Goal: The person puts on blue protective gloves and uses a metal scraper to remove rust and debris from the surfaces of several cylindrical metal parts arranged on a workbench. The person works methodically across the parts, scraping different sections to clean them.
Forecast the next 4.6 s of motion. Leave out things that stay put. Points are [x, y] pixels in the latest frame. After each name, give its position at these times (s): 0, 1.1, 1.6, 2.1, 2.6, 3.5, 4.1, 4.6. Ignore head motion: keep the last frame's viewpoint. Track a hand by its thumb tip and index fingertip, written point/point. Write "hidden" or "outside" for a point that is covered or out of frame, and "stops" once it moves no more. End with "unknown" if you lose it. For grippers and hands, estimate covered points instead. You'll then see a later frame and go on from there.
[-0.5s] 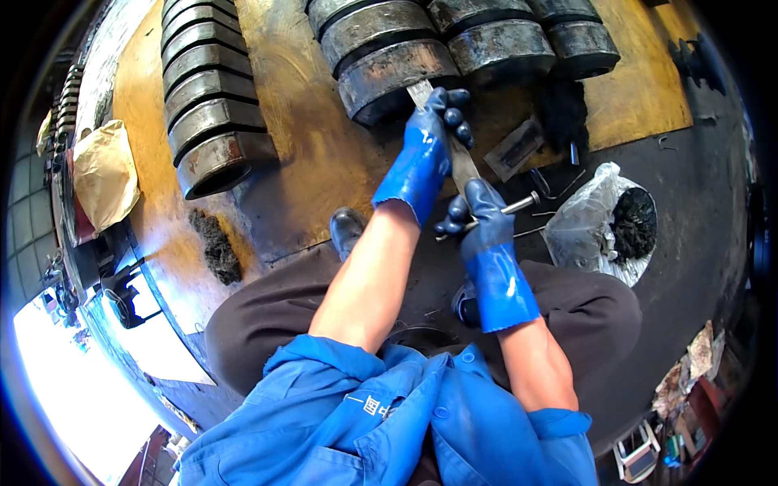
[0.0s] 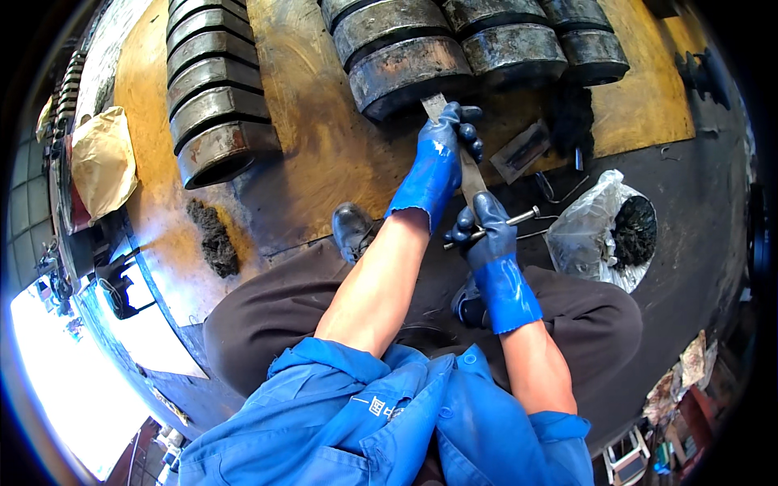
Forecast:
flat metal scraper with bolt T-handle: [467, 168] [463, 163] [460, 163] [453, 159] [456, 159] [470, 138] [482, 123] [478, 123]
left hand: [452, 103]/[475, 113] [452, 96]/[474, 109] [443, 99]/[468, 109] [439, 92]/[459, 103] [438, 93]/[460, 106] [423, 84]/[457, 87] [443, 83]/[465, 84] [439, 87]/[461, 87]
right hand: [482, 194]/[469, 198] [475, 188]/[469, 199] [475, 189]/[462, 202] [466, 187]/[452, 200] [470, 187]/[458, 200] [491, 167]/[485, 158] [501, 146]/[499, 139] [494, 151]/[493, 140]

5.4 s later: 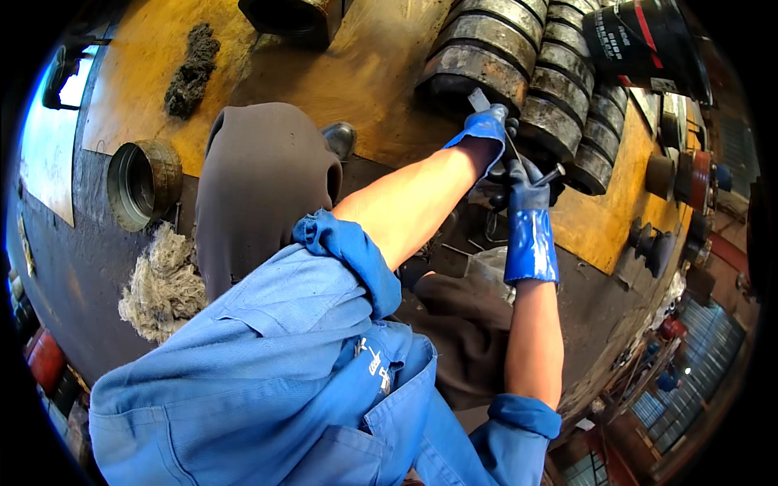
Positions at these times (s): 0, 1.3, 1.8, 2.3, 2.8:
flat metal scraper with bolt T-handle: [511, 143] [492, 135] [494, 136] [501, 149] [490, 142]
right hand: [512, 160]/[507, 153] [487, 157]/[489, 148] [488, 150]/[486, 143] [497, 167]/[494, 158] [484, 163]/[482, 150]

